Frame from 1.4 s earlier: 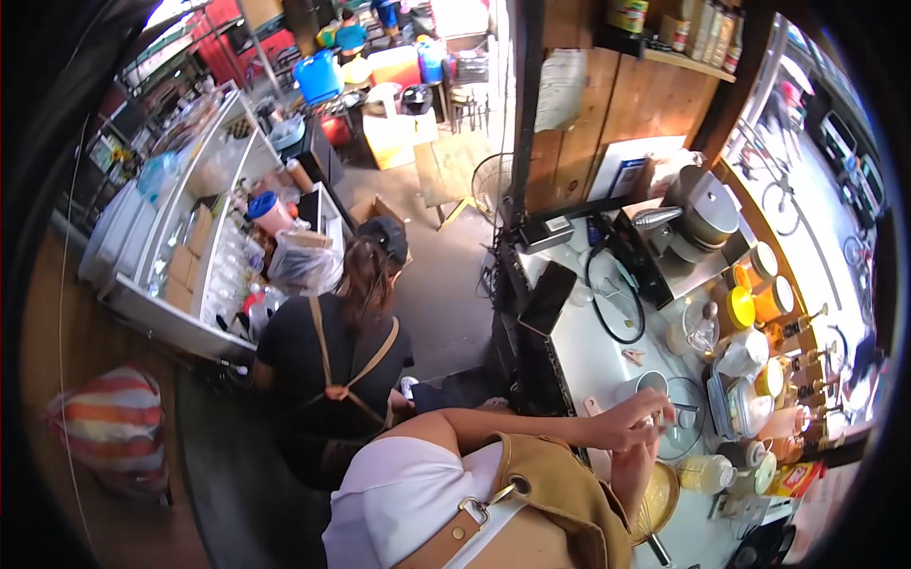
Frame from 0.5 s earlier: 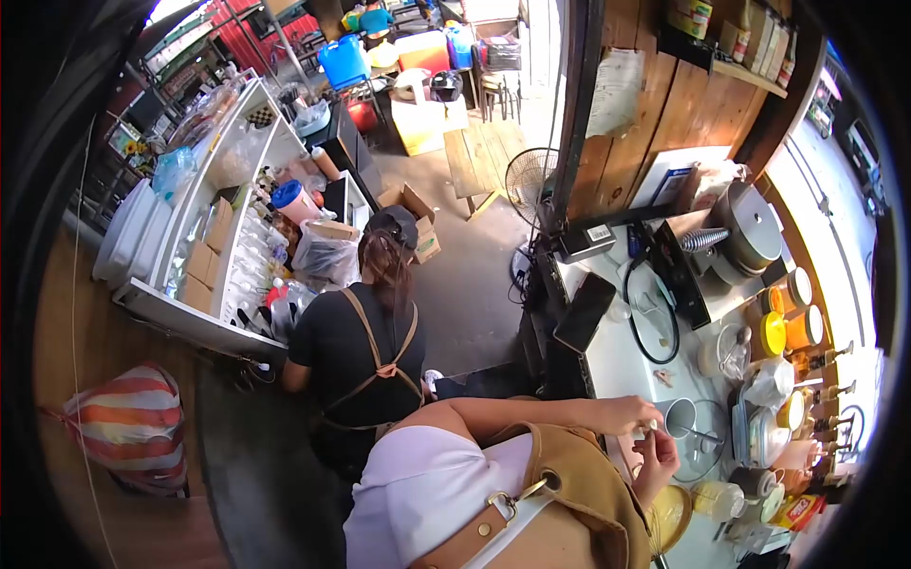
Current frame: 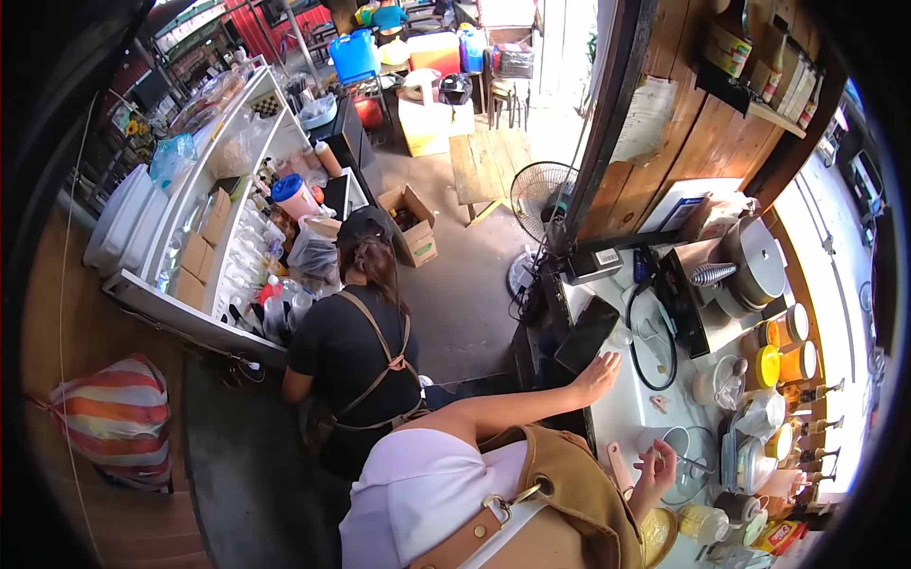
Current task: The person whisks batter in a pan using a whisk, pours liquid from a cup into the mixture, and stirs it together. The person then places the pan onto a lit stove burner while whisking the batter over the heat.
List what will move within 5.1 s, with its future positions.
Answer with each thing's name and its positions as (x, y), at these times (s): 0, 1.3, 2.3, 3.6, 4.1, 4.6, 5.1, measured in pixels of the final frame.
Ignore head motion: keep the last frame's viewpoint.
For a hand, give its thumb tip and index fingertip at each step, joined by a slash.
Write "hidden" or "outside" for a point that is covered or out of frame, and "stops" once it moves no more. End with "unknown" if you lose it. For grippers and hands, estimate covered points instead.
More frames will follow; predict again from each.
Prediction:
pan of yellow batter with a cream handle: (655, 536) (655, 536) (642, 558) stops
left hand: (608, 377)/(617, 358) (610, 490)/(635, 485) (621, 496)/(625, 486) stops
right hand: (649, 452)/(655, 442) outside outside outside outside outside outside

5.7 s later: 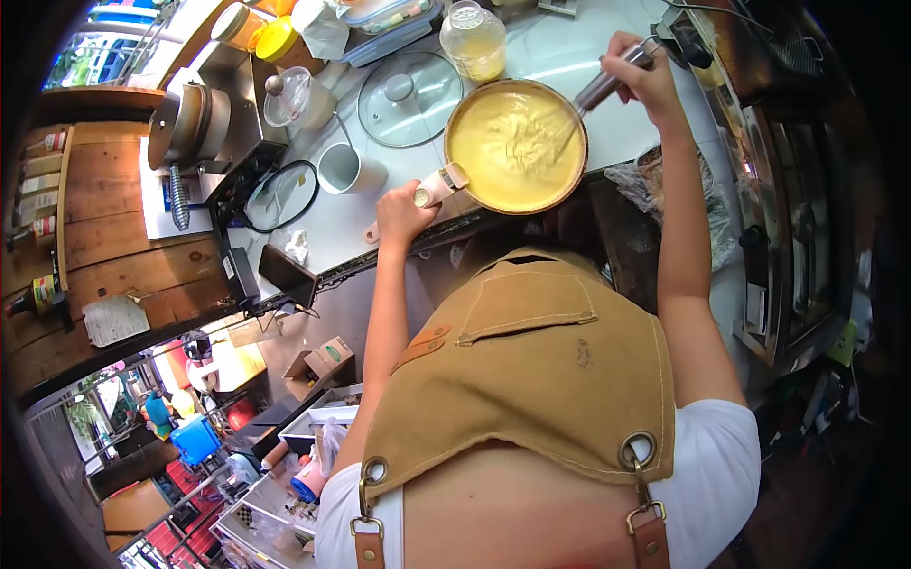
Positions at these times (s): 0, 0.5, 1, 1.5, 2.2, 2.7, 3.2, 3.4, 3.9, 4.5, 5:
metal wire whisk: (575, 112) (532, 147) (559, 194) (532, 164) (507, 158) (535, 155) (492, 156) (495, 168) (521, 150) (504, 178) (525, 216)
right hand: (596, 59)/(606, 67) (572, 154)/(579, 145) (594, 205)/(609, 208) (564, 186)/(577, 193) (542, 170)/(556, 176) (560, 163)/(571, 169) (522, 167)/(533, 173) (518, 168)/(527, 174) (531, 162)/(537, 173) (510, 205)/(521, 213) (546, 217)/(552, 234)

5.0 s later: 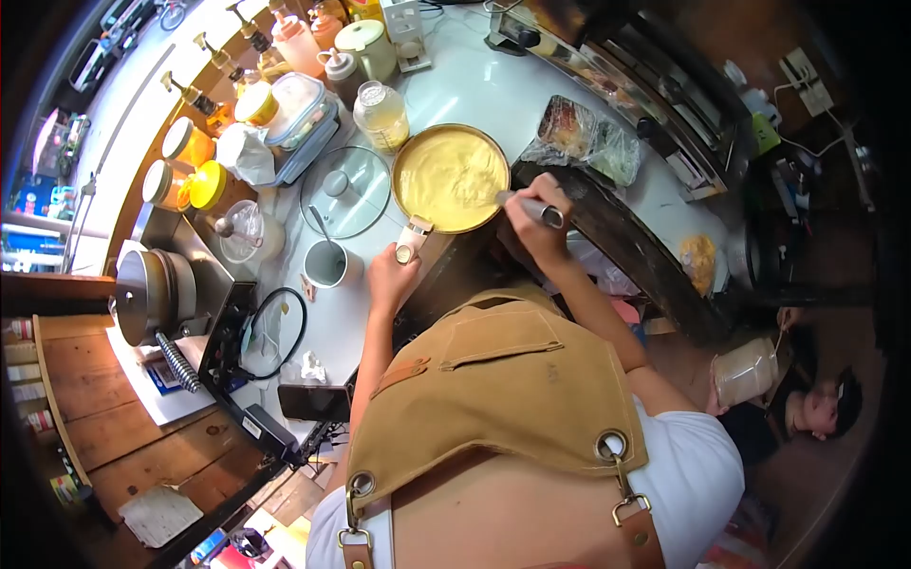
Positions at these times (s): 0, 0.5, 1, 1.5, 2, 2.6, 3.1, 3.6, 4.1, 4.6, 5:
metal wire whisk: (500, 198) (473, 197) (490, 177) (504, 194) (520, 196) (509, 184) (525, 201) (506, 205) (491, 178) stops
right hand: (513, 189)/(525, 196) (486, 208)/(496, 207) (481, 201)/(483, 193) (486, 223)/(491, 212) (515, 214)/(524, 214) (508, 204)/(519, 204) (526, 209)/(536, 210) (514, 212)/(524, 214) (512, 187)/(519, 188) (518, 180)/(522, 176) (513, 180)/(520, 176)

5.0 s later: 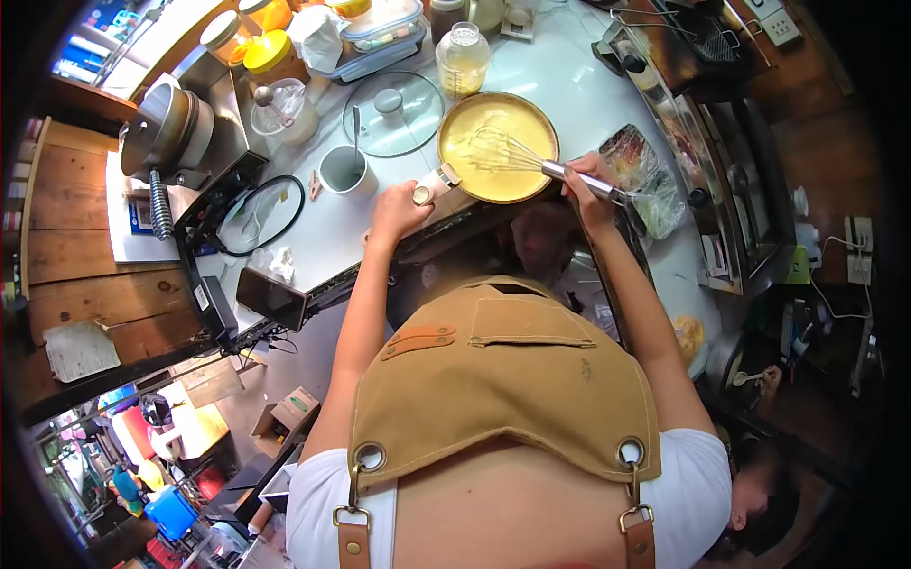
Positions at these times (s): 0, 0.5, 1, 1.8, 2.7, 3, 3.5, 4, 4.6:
metal wire whisk: (542, 166) (520, 170) (561, 172) (544, 154) (560, 144) (556, 147) (564, 130) (545, 141) (535, 145)
right hand: (559, 176)/(568, 176) (546, 183)/(554, 182) (575, 181)/(583, 184) (571, 164)/(578, 164) (586, 142)/(586, 136) (586, 143)/(576, 132) (575, 119)/(565, 107) (540, 105)/(530, 93) (517, 103)/(507, 89)

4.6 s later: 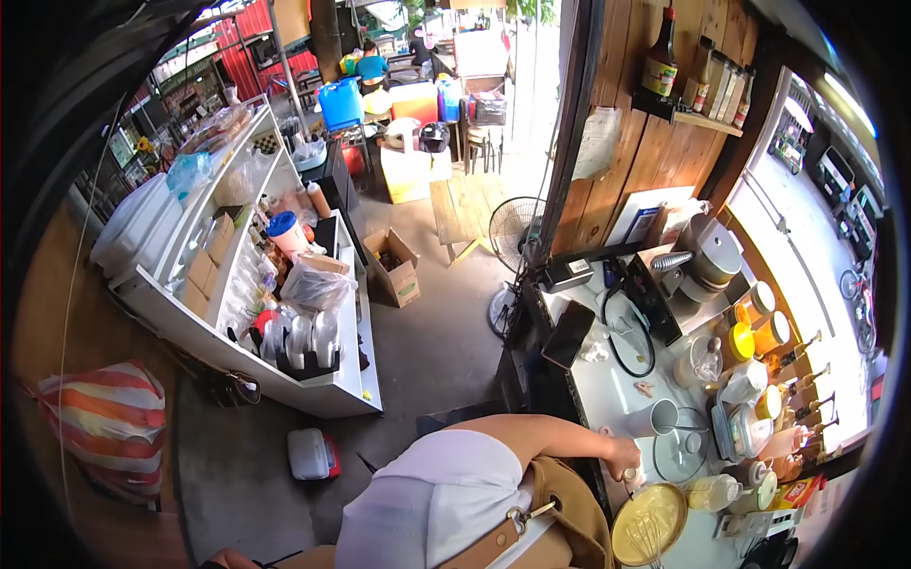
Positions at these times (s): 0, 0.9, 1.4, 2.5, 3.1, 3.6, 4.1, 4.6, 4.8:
metal wire whisk: (652, 548) outside (663, 565) outside (665, 564) (670, 567) (672, 545) (671, 545) (684, 538)
right hand: (685, 532)/(693, 525) outside outside outside outside outside (672, 558)/(669, 567) (673, 552)/(672, 560) (684, 545)/(683, 552)

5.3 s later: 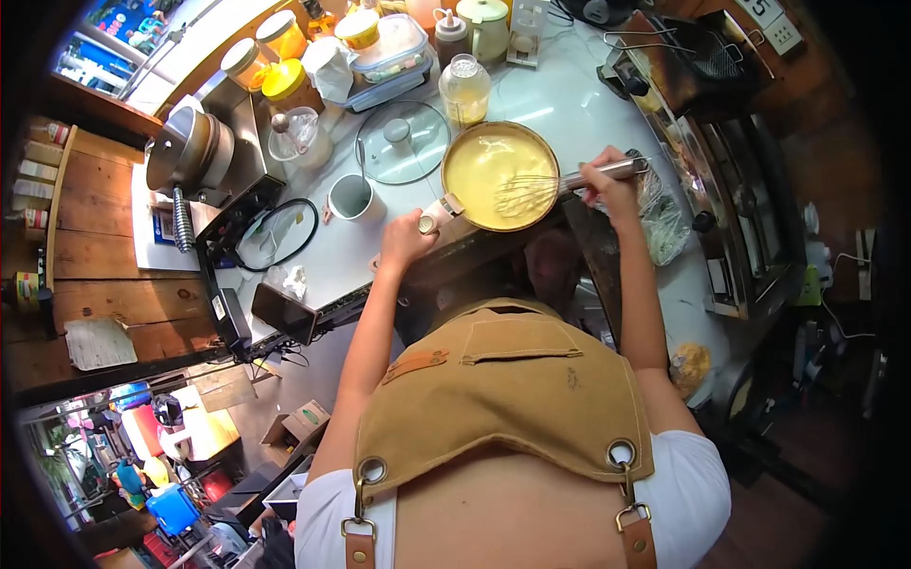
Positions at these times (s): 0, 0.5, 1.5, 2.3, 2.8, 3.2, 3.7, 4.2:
metal wire whisk: (561, 184) (532, 174) (510, 186) (550, 186) stops
right hand: (579, 163)/(593, 169) (559, 168)/(569, 172) (544, 173)/(555, 181) (578, 186)/(577, 189) (565, 221)/(561, 228) (699, 217)/(700, 231) (696, 217)/(697, 220) (691, 223)/(691, 224)

